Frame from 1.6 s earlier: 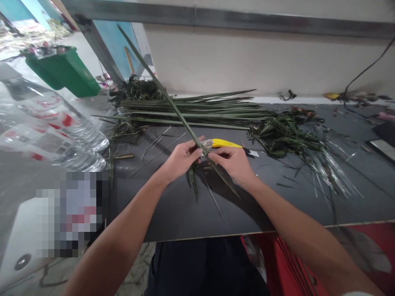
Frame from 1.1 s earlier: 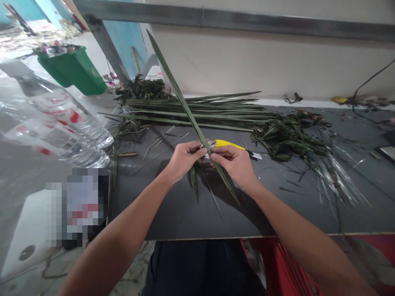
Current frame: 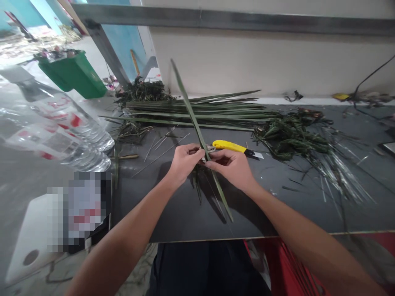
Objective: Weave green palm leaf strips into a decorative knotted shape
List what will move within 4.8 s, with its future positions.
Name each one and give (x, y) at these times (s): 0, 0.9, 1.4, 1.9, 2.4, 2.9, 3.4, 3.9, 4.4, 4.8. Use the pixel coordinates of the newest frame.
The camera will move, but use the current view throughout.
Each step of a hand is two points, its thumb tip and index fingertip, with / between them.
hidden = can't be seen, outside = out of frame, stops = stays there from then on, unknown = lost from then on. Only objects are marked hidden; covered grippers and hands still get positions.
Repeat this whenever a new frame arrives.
long green palm leaf: (199, 136) (177, 120) (179, 119) (184, 118) (192, 121) (196, 116) (202, 115) (200, 114) (196, 111) (194, 107)
crumpled whitish wiping cloth: (207, 152) (192, 140) (195, 143) (191, 148) (198, 152) (193, 131) (194, 133) (200, 137) (199, 143) (198, 146)
left hand: (207, 153)/(210, 151) (197, 139)/(195, 140) (200, 141)/(198, 141) (204, 145)/(201, 146) (207, 148)/(204, 149) (191, 138)/(190, 137) (198, 139)/(189, 133) (199, 135)/(195, 140) (202, 136)/(200, 141) (205, 138)/(204, 147)
right hand: (205, 164)/(207, 158) (208, 160)/(211, 165) (210, 164)/(214, 170) (198, 139)/(199, 143) (198, 136)/(205, 143) (198, 130)/(203, 137) (201, 124)/(204, 131) (196, 125)/(202, 132) (193, 127)/(201, 135) (192, 124)/(202, 133)

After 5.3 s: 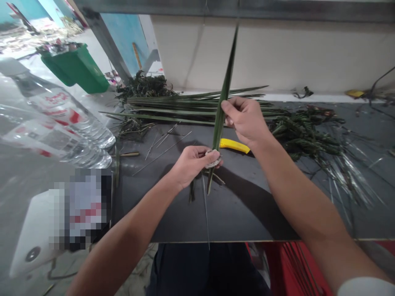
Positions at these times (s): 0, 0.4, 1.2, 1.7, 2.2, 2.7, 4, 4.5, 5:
long green palm leaf: (223, 103) (244, 88) (247, 84) (235, 74) (201, 62) (187, 69) (193, 107) (199, 145) (205, 162)
crumpled whitish wiping cloth: (213, 159) (218, 165) (219, 168) (214, 158) (215, 150) (212, 151) (205, 148) (194, 137) (186, 126)
left hand: (224, 153)/(221, 160) (229, 159)/(226, 167) (229, 163)/(225, 170) (224, 155)/(221, 155) (220, 144)/(217, 142) (218, 141)/(214, 142) (218, 141)/(208, 140) (202, 131)/(194, 129) (189, 120)/(187, 118)
right hand: (216, 99)/(223, 113) (237, 84)/(241, 100) (242, 82)/(246, 98) (219, 118)/(220, 120) (210, 156)/(214, 165) (215, 172)/(217, 185) (217, 176)/(219, 190) (217, 192)/(217, 208) (228, 210)/(231, 229)

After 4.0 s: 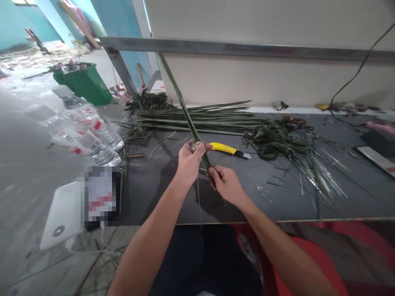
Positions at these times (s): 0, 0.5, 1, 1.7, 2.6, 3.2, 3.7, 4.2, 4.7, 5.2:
long green palm leaf: (188, 118) (193, 145) (198, 158) (204, 168) (214, 167) (207, 178) (210, 174) (208, 174) (211, 173) (216, 169)
crumpled whitish wiping cloth: (197, 147) (190, 139) (184, 131) (181, 128) (187, 135) (174, 125) (184, 131) (183, 129) (173, 127) (171, 129)
left hand: (207, 142)/(200, 142) (196, 135)/(189, 134) (186, 127)/(184, 125) (182, 123)/(183, 121) (189, 130)/(194, 130) (178, 123)/(179, 120) (187, 127)/(189, 124) (187, 124)/(188, 124) (176, 121)/(181, 123) (178, 123)/(178, 127)
right hand: (207, 168)/(209, 180) (207, 180)/(208, 193) (215, 193)/(218, 209) (222, 199)/(223, 216) (235, 203)/(233, 220) (230, 219)/(232, 240) (236, 217)/(237, 238) (235, 225)/(238, 249) (253, 232)/(257, 256) (255, 210)/(251, 212)

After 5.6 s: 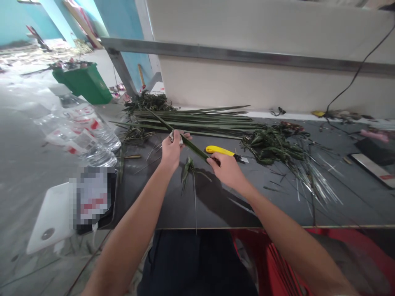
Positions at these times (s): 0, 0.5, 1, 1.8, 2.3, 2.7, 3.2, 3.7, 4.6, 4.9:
long green palm leaf: (209, 160) (200, 153) (203, 151) (201, 153) (203, 161) (211, 171) (241, 186) (251, 189) (208, 170) (203, 172)
crumpled whitish wiping cloth: (173, 136) (182, 139) (188, 144) (184, 142) (174, 138) (164, 128) (151, 121) (137, 122) (146, 150) (146, 150)
left hand: (179, 128)/(183, 133) (187, 136)/(189, 139) (195, 143)/(197, 144) (191, 139)/(191, 139) (182, 135)/(182, 132) (167, 125)/(168, 121) (153, 118)/(151, 114) (149, 125)/(139, 120) (203, 143)/(203, 144) (198, 139)/(198, 146)
right hand: (209, 160)/(211, 166) (201, 152)/(205, 163) (198, 148)/(205, 160) (196, 151)/(206, 163) (199, 158)/(211, 171) (211, 171)/(227, 184) (243, 188)/(263, 203) (255, 194)/(268, 213) (204, 159)/(208, 168) (199, 161)/(202, 165)

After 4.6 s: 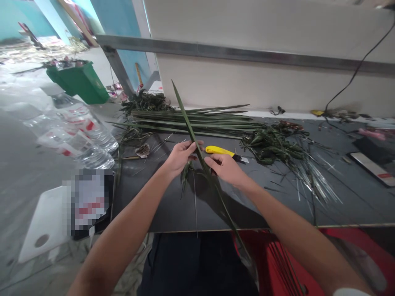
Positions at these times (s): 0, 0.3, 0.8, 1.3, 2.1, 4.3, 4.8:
long green palm leaf: (207, 171) (202, 173) (207, 172) (226, 171) (216, 174) hidden hidden
yellow utility knife: (226, 153) (226, 153) (226, 153) (226, 153) (220, 152) (209, 156) (206, 157)
woven palm leaf figure with thin stem: (186, 173) (186, 173) (186, 173) (183, 172) (170, 166) stops
left hand: (202, 144)/(203, 145) (197, 140)/(197, 147) (203, 148)/(200, 153) (186, 174)/(189, 173) (187, 133)/(186, 137) unknown
right hand: (203, 160)/(208, 169) (198, 162)/(201, 166) (205, 162)/(208, 165) (219, 160)/(223, 164) (217, 161)/(218, 162) (201, 164)/(200, 151) (202, 160)/(197, 154)

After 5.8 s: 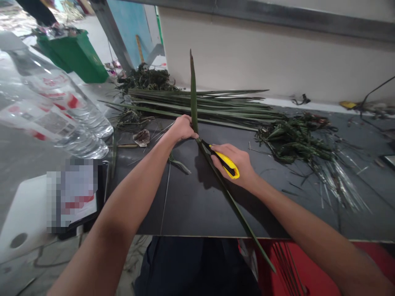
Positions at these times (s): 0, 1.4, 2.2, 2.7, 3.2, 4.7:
long green palm leaf: (213, 167) (218, 165) (207, 150) (208, 151) (196, 126) (189, 125)
yellow utility knife: (222, 160) (226, 154) (239, 174) (253, 189) (234, 177) (245, 179)
left hand: (198, 138)/(194, 133) (199, 136)/(193, 125) (199, 135)/(192, 124) (199, 135)/(193, 125) (199, 122)/(195, 121) (204, 150)/(200, 138)
right hand: (214, 159)/(208, 152) (217, 154)/(213, 146) (231, 173)/(224, 164) (241, 188)/(236, 177) (223, 174)/(216, 165) (234, 179)/(228, 168)

